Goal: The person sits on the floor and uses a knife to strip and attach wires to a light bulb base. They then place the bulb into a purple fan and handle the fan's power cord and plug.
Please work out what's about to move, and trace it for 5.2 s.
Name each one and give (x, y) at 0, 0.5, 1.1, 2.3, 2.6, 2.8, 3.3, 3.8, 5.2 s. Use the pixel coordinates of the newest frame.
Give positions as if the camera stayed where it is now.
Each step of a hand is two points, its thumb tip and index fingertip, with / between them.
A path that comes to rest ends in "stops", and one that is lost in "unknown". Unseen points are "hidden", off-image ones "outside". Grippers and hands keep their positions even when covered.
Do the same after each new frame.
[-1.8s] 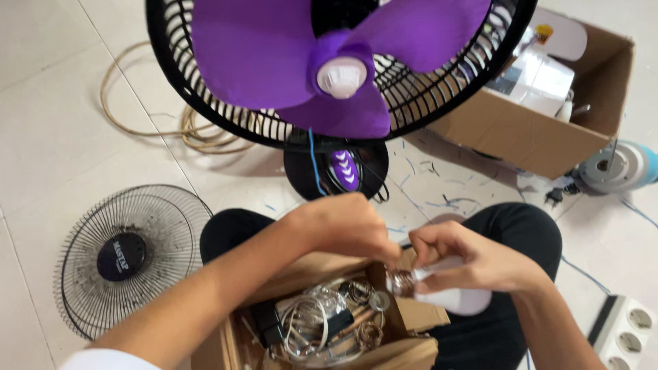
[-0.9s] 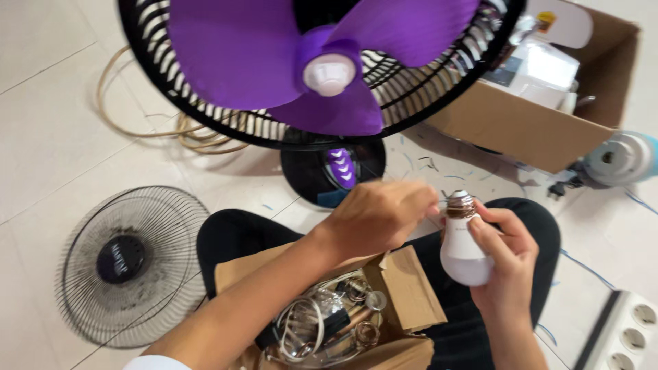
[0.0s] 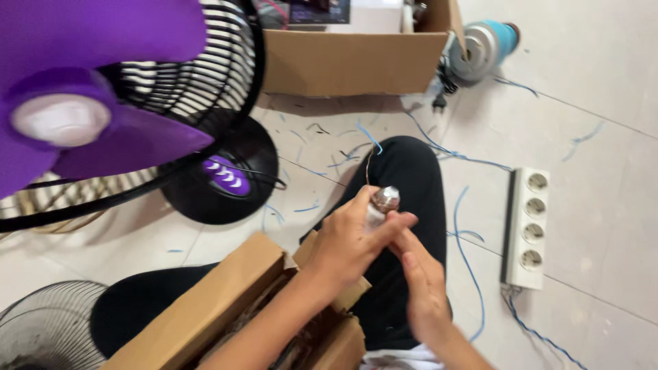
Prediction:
white light bulb: (374, 218) (388, 247) (346, 240) (284, 173) (242, 199) (245, 184) (246, 177) (257, 182) (353, 237)
thin copper wire with blue insulation: (368, 156) (427, 178) (392, 192) (342, 127) (280, 152) (256, 140) (273, 134) (290, 129) (376, 166)
left hand: (408, 215)/(390, 206) (384, 207)/(403, 225) (336, 197)/(354, 226) (274, 135)/(291, 148) (224, 157)/(243, 162) (221, 150)/(238, 152) (225, 144)/(237, 145) (240, 152)/(256, 154) (326, 202)/(345, 208)
right hand: (422, 254)/(399, 225) (454, 281)/(453, 277) (422, 304)/(421, 297) (460, 230)/(461, 233) (338, 178)/(340, 172) (327, 192)/(333, 188) (292, 195)/(292, 184) (406, 125)/(408, 104) (428, 218)/(432, 218)

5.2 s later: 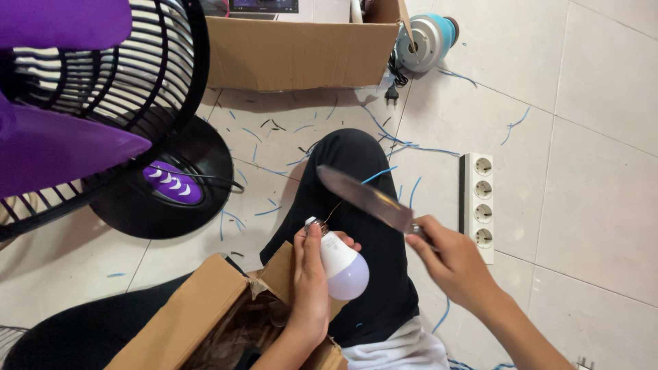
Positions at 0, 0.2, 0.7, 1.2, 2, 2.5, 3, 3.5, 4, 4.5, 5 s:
white light bulb: (339, 262) (343, 263) (349, 284) (336, 293) (328, 285) (328, 284) (316, 244) (334, 261) (343, 280) (338, 292) (339, 315)
thin copper wire with blue insulation: (360, 185) (355, 192) (358, 196) (352, 202) (355, 197) (355, 198) (353, 197) (360, 205) (353, 206) (344, 213) (340, 216)
kitchen knife: (378, 206) (348, 209) (356, 189) (356, 188) (366, 179) (361, 182) (362, 183) (361, 185) (357, 186) (352, 191) (346, 187)
left hand: (309, 226)/(329, 230) (314, 229)/(330, 230) (345, 246)/(357, 250) (328, 257)/(330, 262) (316, 248)/(320, 250) (356, 276)/(342, 251) (345, 257)/(341, 217) (358, 263)/(349, 231) (343, 247)/(331, 233) (333, 260)/(335, 260) (332, 280)/(334, 276)
right hand: (414, 235)/(416, 234) (384, 237)/(394, 235) (384, 217)/(402, 223) (381, 215)/(401, 222) (387, 210)/(399, 218) (386, 211)/(398, 214) (386, 213)/(399, 217) (385, 215)/(398, 219) (384, 216)/(402, 222) (378, 216)/(401, 221) (372, 212)/(394, 217)

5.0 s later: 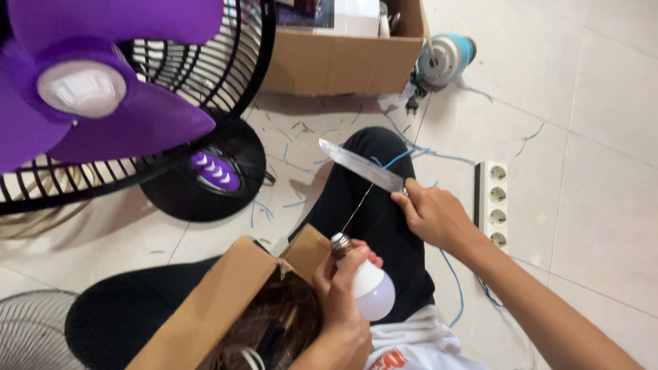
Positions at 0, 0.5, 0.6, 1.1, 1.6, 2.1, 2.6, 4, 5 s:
white light bulb: (366, 281) (356, 289) (359, 296) (357, 275) (368, 282) (383, 270) (379, 306) (354, 238) (310, 245)
thin copper wire with blue insulation: (368, 191) (368, 192) (370, 195) (360, 192) (367, 197) (368, 194) (364, 215) (371, 148) (385, 166)
kitchen knife: (370, 172) (371, 174) (371, 175) (371, 178) (382, 167) (378, 148) (368, 161) (423, 209) hidden
left hand: (360, 247)/(361, 246) (353, 258)/(354, 256) (354, 260)/(354, 257) (346, 240)/(349, 243) (360, 246)/(360, 249) (370, 239)/(375, 242) (369, 271)/(375, 274) (361, 207)/(362, 214) (322, 208)/(321, 203)
right hand: (394, 194)/(414, 200) (396, 193)/(415, 197) (396, 194)/(416, 197) (398, 198)/(419, 203) (417, 197)/(430, 194) (416, 177)/(424, 173) (413, 180)/(418, 174) (421, 228)/(428, 224) (351, 186)/(343, 191)

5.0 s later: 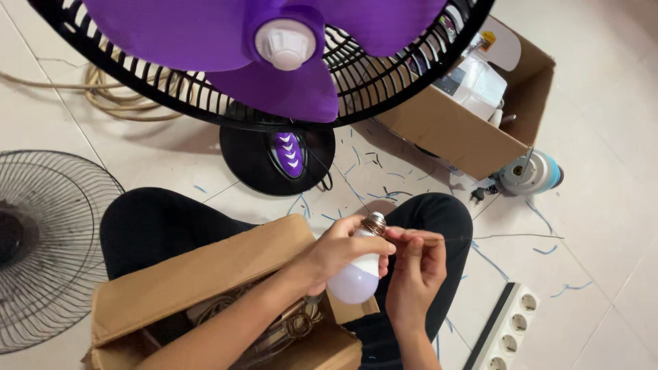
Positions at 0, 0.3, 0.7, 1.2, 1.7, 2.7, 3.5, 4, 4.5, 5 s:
white light bulb: (359, 265) (359, 264) (364, 264) (384, 257) (390, 255) (387, 260) (380, 255) (381, 256) (378, 258) (377, 266)
thin copper wire with blue insulation: (463, 238) (451, 226) (435, 230) (420, 209) (435, 217) (423, 249) (425, 236) (425, 246) (435, 228) (434, 227)
left hand: (392, 242)/(384, 235) (388, 247)/(363, 223) (384, 245)/(371, 231) (395, 276)/(383, 241) (398, 269)/(392, 263) (393, 270)/(410, 255) (392, 268)/(407, 248) (390, 268)/(407, 251) (388, 271)/(404, 255) (384, 277)/(401, 264)
right hand: (418, 237)/(407, 237) (409, 242)/(402, 243) (403, 249)/(394, 240) (416, 249)/(411, 248) (422, 251)/(407, 253) (450, 231)/(439, 235) (442, 237)/(435, 237) (429, 250)/(427, 237) (423, 248)/(425, 245) (429, 237)/(429, 239)

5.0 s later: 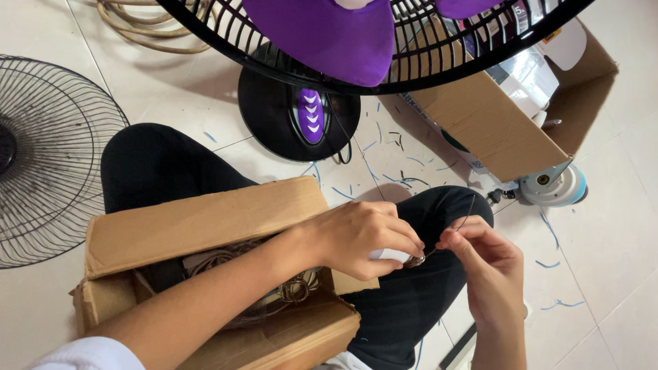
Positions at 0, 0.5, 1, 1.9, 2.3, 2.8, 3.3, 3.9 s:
white light bulb: (389, 255) (383, 265) (389, 260) (398, 239) (404, 229) (398, 216) (395, 226) (401, 237)
thin copper wire with blue insulation: (461, 226) (447, 246) (445, 243) (443, 237) (439, 240) (430, 231) (423, 226) (424, 238)
left hand: (394, 268)/(416, 258) (391, 273)/(410, 272) (393, 268)/(424, 265) (413, 255)/(433, 239) (415, 261)/(435, 228) (414, 230)/(433, 200) (404, 245)/(428, 216) (404, 249)/(416, 219)
right hand: (450, 236)/(450, 238) (476, 210)/(468, 214) (486, 198)/(475, 205) (470, 225)/(465, 214) (441, 228)/(436, 218) (431, 255)/(432, 233) (428, 234)/(442, 222) (438, 228)/(412, 229)

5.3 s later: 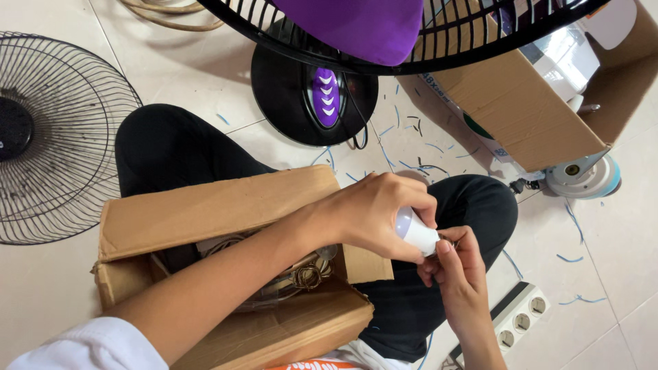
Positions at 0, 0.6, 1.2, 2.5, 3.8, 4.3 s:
white light bulb: (416, 232) (420, 221) (407, 219) (397, 234) (392, 250) (421, 213)
thin copper wire with blue insulation: (445, 244) (453, 237) (447, 219) (438, 241) hidden (457, 248)
left hand: (415, 258)/(419, 228) (427, 253)/(426, 220) (429, 226)/(422, 214) (421, 236)/(407, 226) (422, 236)/(412, 247) (424, 189)/(442, 181)
right hand: (444, 241)/(435, 240) (445, 234)/(452, 221) (415, 255)/(458, 203) (433, 255)/(433, 232) (410, 269)/(427, 260) (428, 245)/(459, 231)

